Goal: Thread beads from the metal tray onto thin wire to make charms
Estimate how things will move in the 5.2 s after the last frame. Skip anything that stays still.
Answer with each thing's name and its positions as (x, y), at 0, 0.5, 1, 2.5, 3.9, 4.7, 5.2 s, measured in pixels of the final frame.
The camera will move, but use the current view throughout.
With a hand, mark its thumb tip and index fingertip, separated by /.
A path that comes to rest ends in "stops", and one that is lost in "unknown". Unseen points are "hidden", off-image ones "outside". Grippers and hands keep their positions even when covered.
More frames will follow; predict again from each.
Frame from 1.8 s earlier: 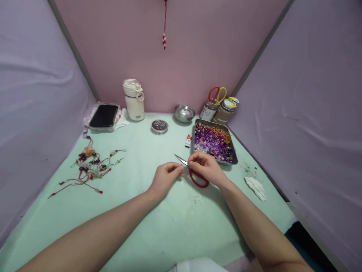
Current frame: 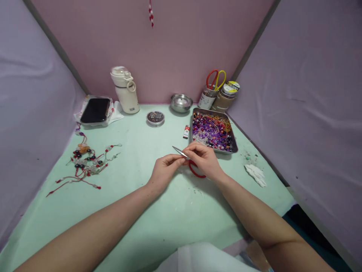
right hand: (185, 151)/(184, 155) (185, 151)/(183, 153) (212, 129)/(210, 130) (208, 139)/(207, 141) (208, 139)/(208, 141) (208, 140)/(207, 141) (191, 139)/(188, 139)

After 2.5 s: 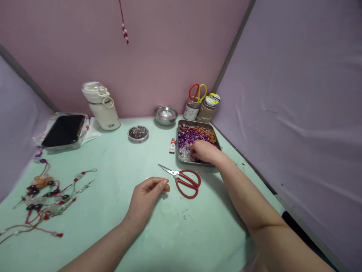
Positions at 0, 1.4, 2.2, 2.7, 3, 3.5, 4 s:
thin wire with clear beads: (166, 187) (166, 187) (166, 187) (163, 187) (160, 187) stops
small clear bead: hidden hidden hidden (172, 157) (162, 165) (159, 165) (159, 168)
right hand: (195, 153)/(195, 155) (196, 153)/(196, 155) (195, 155)/(195, 155) (176, 159)/(173, 159) (164, 164)/(164, 161) (162, 165)/(162, 161) (162, 168)/(163, 164)

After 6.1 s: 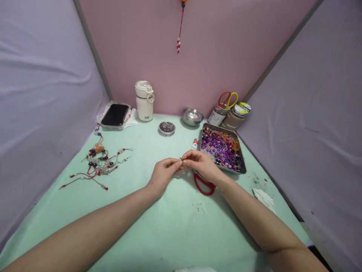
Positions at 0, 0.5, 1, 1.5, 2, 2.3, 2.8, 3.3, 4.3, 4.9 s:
right hand: (183, 162)/(183, 160) (186, 157)/(186, 158) (190, 157)/(188, 161) (191, 159)/(190, 162) (190, 159)/(189, 162) (191, 158)/(190, 162) (190, 159)/(189, 163) (189, 159)/(188, 163) (186, 161)/(185, 157) (186, 160)/(186, 164)

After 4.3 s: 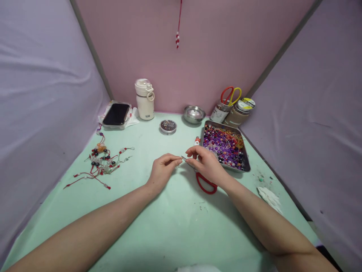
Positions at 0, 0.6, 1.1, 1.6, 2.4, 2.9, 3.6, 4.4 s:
thin wire with clear beads: (182, 161) (183, 161) (184, 148) (186, 136) (182, 137) (181, 139) stops
left hand: (182, 160)/(183, 160) (183, 160)/(185, 163) (181, 140)/(179, 144) (179, 123)/(175, 128) (176, 127)/(174, 132) (183, 132)/(175, 127) (184, 135)/(182, 136) (186, 137)/(185, 136)
right hand: (187, 159)/(186, 155) (187, 158)/(187, 162) (193, 144)/(192, 148) (189, 134)/(191, 140) (191, 129)/(189, 131) (187, 133)/(187, 127) (185, 133)/(184, 135) (184, 133)/(185, 135)

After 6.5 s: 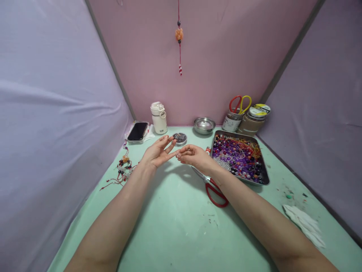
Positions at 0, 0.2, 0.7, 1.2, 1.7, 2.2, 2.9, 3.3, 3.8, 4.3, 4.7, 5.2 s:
thin wire with clear beads: (177, 152) (177, 152) (177, 153) (187, 150) (189, 150) (189, 151) (196, 160) stops
left hand: (169, 137)/(166, 137) (169, 137)/(167, 137) (170, 137)/(168, 137) (191, 147)/(189, 150) (191, 148)/(189, 149) (189, 146)/(188, 148) (196, 152)/(194, 155) (194, 151)/(192, 154) (195, 152)/(193, 155) (196, 152)/(194, 156) (198, 153)/(197, 156) (198, 152)/(198, 156)
right hand: (179, 158)/(182, 152) (179, 157)/(182, 152) (179, 156)/(183, 151) (187, 145)/(186, 147) (190, 143)/(190, 146) (194, 140)/(194, 144) (227, 157)/(226, 159) (224, 158)/(221, 159) (222, 157)/(219, 159) (221, 157)/(219, 158) (210, 149)/(206, 150) (202, 148)/(201, 147)

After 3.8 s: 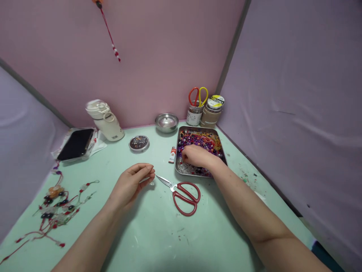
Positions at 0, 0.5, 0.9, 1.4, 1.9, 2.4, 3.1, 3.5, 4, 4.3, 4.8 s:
small clear bead: hidden hidden (164, 156) (156, 160) (154, 162) (154, 163) (153, 165) hidden hidden hidden hidden
left hand: (152, 165)/(151, 168) (152, 166)/(152, 169) (153, 169)/(154, 170) (152, 168)/(155, 170) (156, 172)/(157, 175) (155, 172)/(156, 175) (155, 171)/(156, 175) (153, 166)/(153, 167) stops
right hand: (187, 159)/(185, 161) (186, 159)/(184, 160) (169, 157)/(166, 159) (158, 161)/(158, 158) (157, 160)/(158, 156) (156, 163)/(157, 158) (158, 166)/(156, 163) (189, 157)/(186, 161) (188, 162)/(186, 165) stops

